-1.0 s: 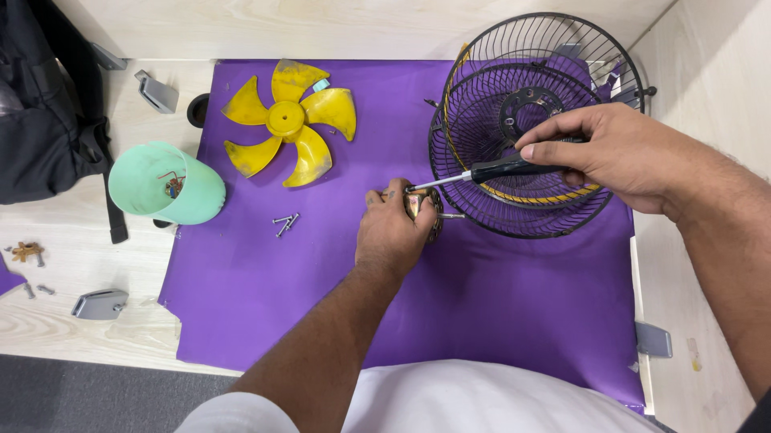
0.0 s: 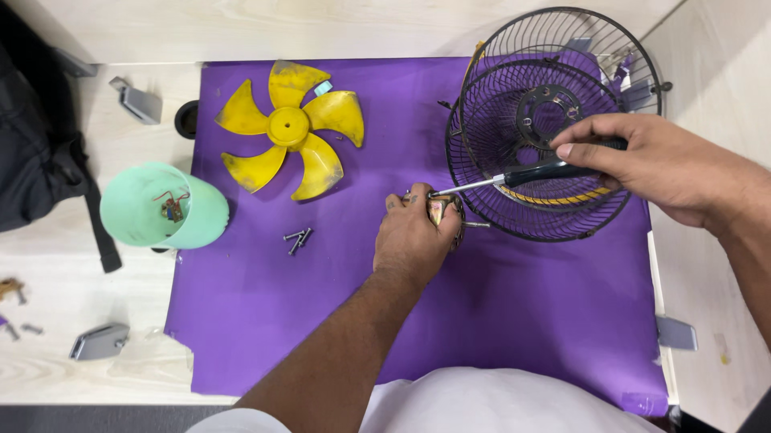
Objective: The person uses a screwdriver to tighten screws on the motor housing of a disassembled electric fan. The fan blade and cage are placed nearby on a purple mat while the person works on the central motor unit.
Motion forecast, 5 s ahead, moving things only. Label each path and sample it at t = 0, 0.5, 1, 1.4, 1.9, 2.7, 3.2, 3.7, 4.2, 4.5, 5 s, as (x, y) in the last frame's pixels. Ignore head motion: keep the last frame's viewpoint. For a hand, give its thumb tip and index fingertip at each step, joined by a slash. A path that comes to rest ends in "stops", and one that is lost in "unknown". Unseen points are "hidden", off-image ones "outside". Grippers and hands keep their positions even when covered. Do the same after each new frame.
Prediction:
black-handled screwdriver: (523, 176) (513, 178) (512, 188) (509, 189) (504, 189) (507, 176) (508, 175) (508, 180) (508, 176) stops
right hand: (561, 152)/(555, 155) (550, 156)/(549, 172) (540, 187)/(538, 183) (542, 180)/(536, 176) (534, 173)/(539, 192) (530, 169)/(531, 141) (544, 171)/(535, 141) (549, 148)/(537, 148) (550, 141)/(542, 133) (549, 142)/(541, 127) (565, 140)/(541, 123)

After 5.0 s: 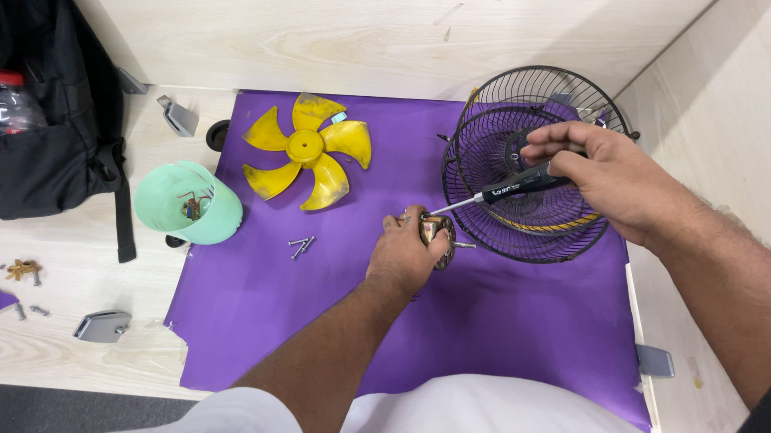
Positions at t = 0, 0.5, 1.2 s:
right hand: (554, 162)/(532, 146) (545, 150)/(526, 144) (531, 162)/(523, 154)

